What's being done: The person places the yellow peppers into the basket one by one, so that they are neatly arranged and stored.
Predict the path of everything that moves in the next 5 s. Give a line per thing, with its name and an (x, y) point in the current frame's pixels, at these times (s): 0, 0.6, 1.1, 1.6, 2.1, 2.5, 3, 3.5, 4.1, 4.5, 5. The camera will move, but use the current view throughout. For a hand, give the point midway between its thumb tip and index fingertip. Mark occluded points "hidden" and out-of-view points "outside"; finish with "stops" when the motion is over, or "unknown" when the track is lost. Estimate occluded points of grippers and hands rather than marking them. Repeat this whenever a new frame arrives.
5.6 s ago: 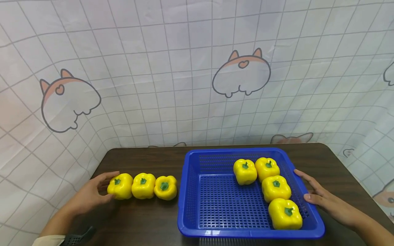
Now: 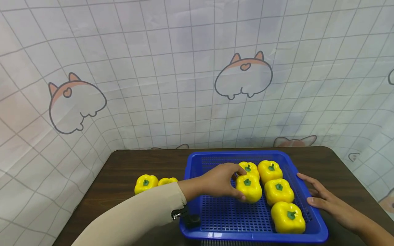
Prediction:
left hand: (243, 184) (245, 187) (247, 189) (248, 189) (247, 189) (240, 185) (227, 177) (212, 174) (189, 170) (175, 167) (157, 166)

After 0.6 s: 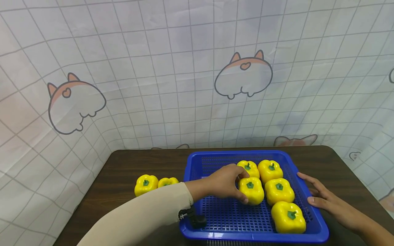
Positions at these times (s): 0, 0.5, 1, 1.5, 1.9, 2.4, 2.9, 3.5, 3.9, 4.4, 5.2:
left hand: (245, 187) (247, 189) (248, 189) (247, 189) (241, 185) (228, 177) (212, 174) (189, 170) (175, 167) (157, 166) (144, 177)

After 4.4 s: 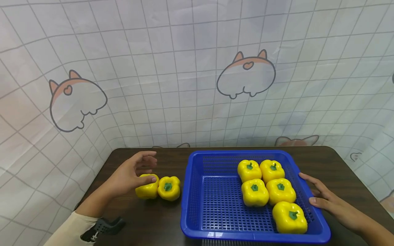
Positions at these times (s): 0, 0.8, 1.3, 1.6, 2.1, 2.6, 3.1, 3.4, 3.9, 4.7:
yellow bell pepper: (148, 187) (148, 187) (147, 185) (147, 186) (142, 179) (142, 171) (158, 169) (166, 169) (182, 176) (199, 184)
left hand: (158, 165) (145, 176) (146, 181) (146, 181) (140, 175) (139, 168) (154, 169) (159, 169) (174, 174) (195, 182)

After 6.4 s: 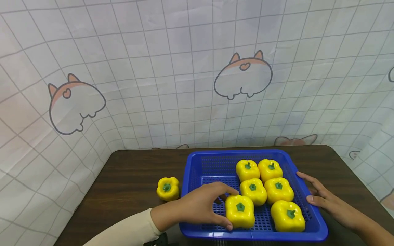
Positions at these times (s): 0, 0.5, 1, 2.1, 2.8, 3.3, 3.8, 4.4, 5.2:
yellow bell pepper: (240, 211) (247, 214) (252, 215) (257, 216) (256, 217) (258, 217) stops
left hand: (234, 206) (240, 208) (245, 209) (249, 210) (249, 210) (249, 210) (248, 214) (241, 207) (202, 186)

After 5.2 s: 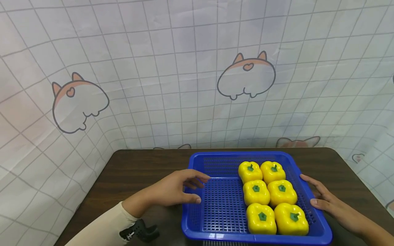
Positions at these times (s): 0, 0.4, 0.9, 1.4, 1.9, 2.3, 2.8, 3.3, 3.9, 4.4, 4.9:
yellow bell pepper: (171, 190) (171, 190) (171, 190) (171, 190) (170, 189) (170, 187) (170, 183) (187, 187) (212, 199) (224, 205) (228, 208)
left hand: (204, 187) (188, 178) (172, 176) (168, 184) (169, 185) (168, 183) (167, 179) (183, 184) (207, 195) (219, 202) (225, 205)

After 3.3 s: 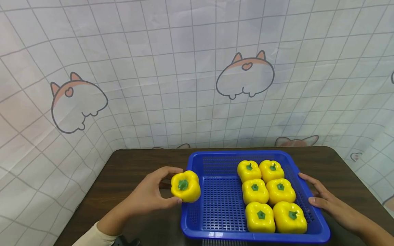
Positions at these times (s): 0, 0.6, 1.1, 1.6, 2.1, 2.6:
yellow bell pepper: (186, 187) (211, 198) (223, 204) (227, 208) (228, 209) (230, 212)
left hand: (182, 184) (207, 195) (218, 201) (224, 205) (225, 206) (225, 209)

